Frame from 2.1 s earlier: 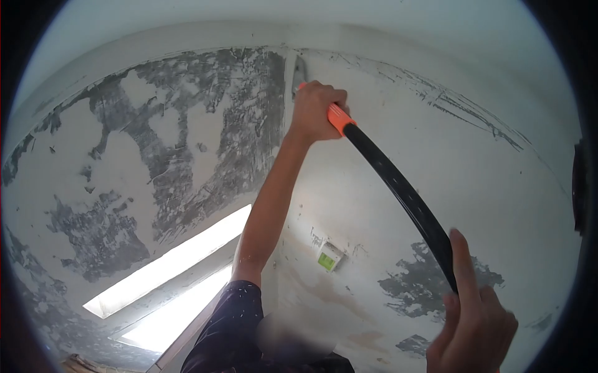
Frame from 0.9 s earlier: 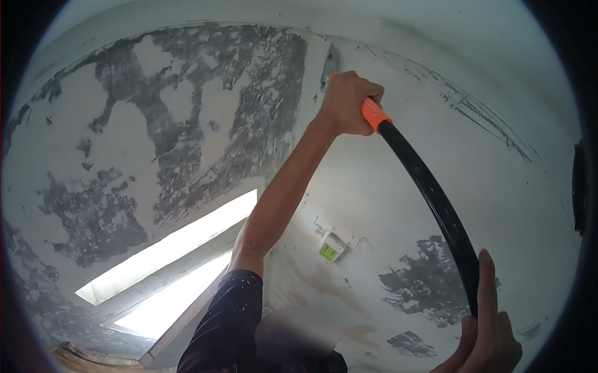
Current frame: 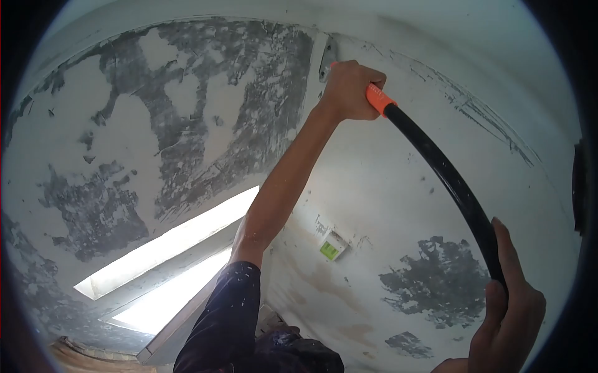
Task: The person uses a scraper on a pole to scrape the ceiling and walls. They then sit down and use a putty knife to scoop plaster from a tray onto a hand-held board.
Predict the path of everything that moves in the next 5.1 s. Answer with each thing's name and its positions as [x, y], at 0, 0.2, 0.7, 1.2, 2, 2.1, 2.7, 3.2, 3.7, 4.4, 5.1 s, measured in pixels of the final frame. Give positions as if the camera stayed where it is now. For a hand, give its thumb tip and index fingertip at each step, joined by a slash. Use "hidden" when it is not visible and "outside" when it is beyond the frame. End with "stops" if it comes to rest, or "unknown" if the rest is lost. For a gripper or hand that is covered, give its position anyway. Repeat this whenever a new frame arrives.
long scraper with orange and black handle: [409, 130] [415, 127] [417, 123] [411, 117] [399, 147] [402, 165] [512, 304] [456, 216] [490, 331] [475, 335] [495, 347]
left hand: [376, 107]/[364, 99] [380, 97]/[368, 91] [380, 95]/[365, 90] [372, 95]/[358, 89] [365, 109]/[357, 106] [372, 119]/[364, 117] [493, 248]/[502, 245] [433, 158]/[427, 156] [507, 280]/[510, 279] [508, 299]/[517, 300] [521, 319]/[526, 326]
right hand: [500, 275]/[495, 236] [509, 270]/[501, 235] [510, 250]/[513, 232] [514, 250]/[505, 222] [473, 278]/[478, 234] [466, 297]/[476, 256] unknown

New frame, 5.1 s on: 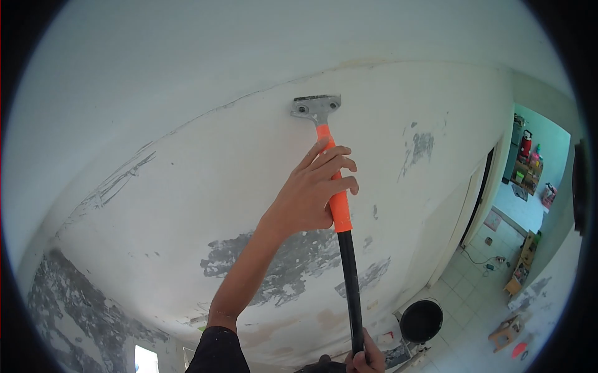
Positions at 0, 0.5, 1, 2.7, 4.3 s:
long scraper with orange and black handle: [348, 250] [312, 241] [246, 250] [234, 219] [225, 204]
left hand: [336, 201]/[348, 196] [311, 254]/[329, 233] [232, 255]/[247, 228] unknown
right hand: [359, 350]/[359, 327] [302, 344]/[298, 324] [279, 191]/[261, 181] [273, 146]/[268, 140] [274, 142]/[263, 132]

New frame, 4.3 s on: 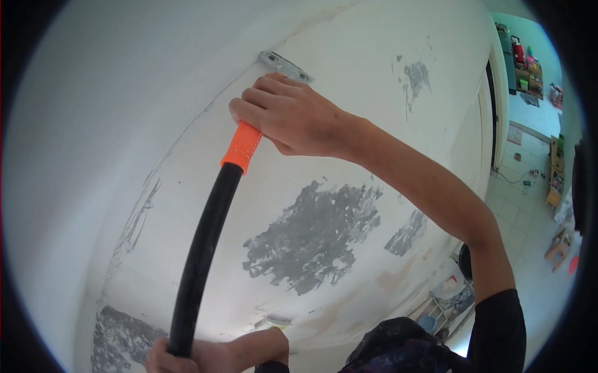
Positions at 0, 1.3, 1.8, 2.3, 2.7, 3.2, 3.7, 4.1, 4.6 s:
long scraper with orange and black handle: [221, 194] [210, 219] [235, 266] [211, 216] [202, 208] [201, 201] [201, 206] [227, 178] [206, 212]
right hand: [260, 122]/[243, 116] [244, 138]/[227, 133] [218, 171]/[222, 155] [212, 134]/[251, 133] [218, 111]/[253, 124] [222, 102]/[255, 118] [222, 105]/[252, 121] [232, 97]/[261, 110] [225, 108]/[253, 122]

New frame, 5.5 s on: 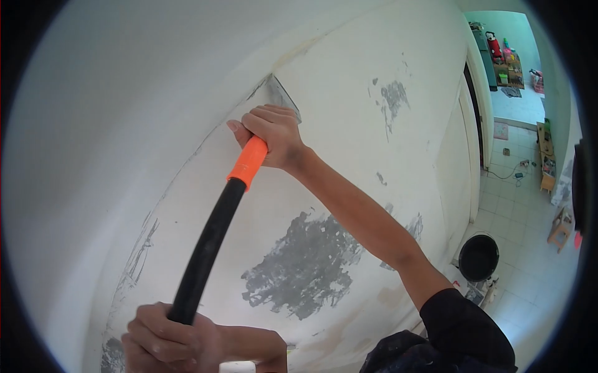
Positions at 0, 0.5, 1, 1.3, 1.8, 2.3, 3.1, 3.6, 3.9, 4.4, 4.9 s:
long scraper with orange and black handle: [226, 203] [240, 182] [259, 161] [273, 159] [282, 142] [301, 112] [303, 107] [317, 96] [321, 111] [336, 105] [321, 96]
left hand: outside [153, 358]/[175, 346] [167, 355]/[185, 334] outside/[216, 364] [178, 370]/[203, 339] [202, 313]/[214, 288] [219, 251]/[225, 248] [247, 208]/[256, 218] [265, 303]/[270, 279] [303, 256]/[295, 246] [242, 247]/[248, 244]
right hand: [233, 127]/[258, 139] [245, 114]/[267, 126] [265, 95]/[285, 107] [264, 97]/[289, 108] [271, 90]/[297, 104] [290, 76]/[310, 88] [299, 66]/[320, 77] [308, 62]/[326, 73] [301, 75]/[321, 85] [312, 70]/[330, 81] [308, 66]/[326, 76]

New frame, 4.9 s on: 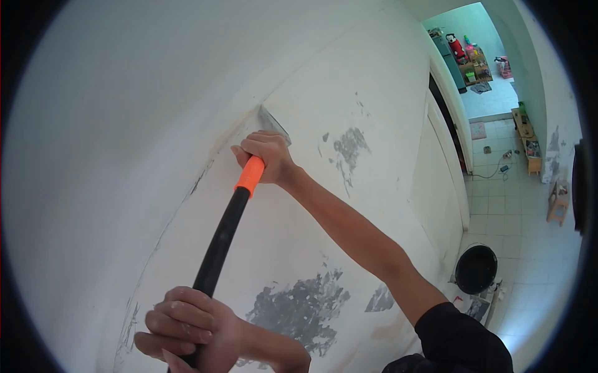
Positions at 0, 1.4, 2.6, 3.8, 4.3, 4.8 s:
long scraper with orange and black handle: [234, 210] [213, 297] [182, 324] hidden [199, 300] [208, 270]
left hand: [168, 364]/[178, 357] outside unknown
right hand: [238, 153]/[257, 161] [213, 213]/[234, 220] [190, 236]/[208, 247] unknown

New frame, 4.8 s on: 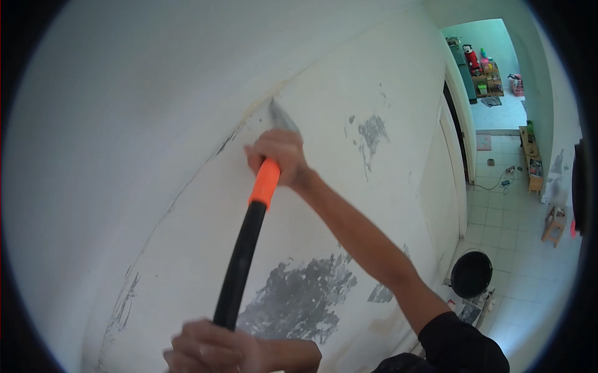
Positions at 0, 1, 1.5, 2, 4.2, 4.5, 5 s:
long scraper with orange and black handle: [250, 226] hidden hidden [191, 335] [189, 365] [185, 367] [205, 320]

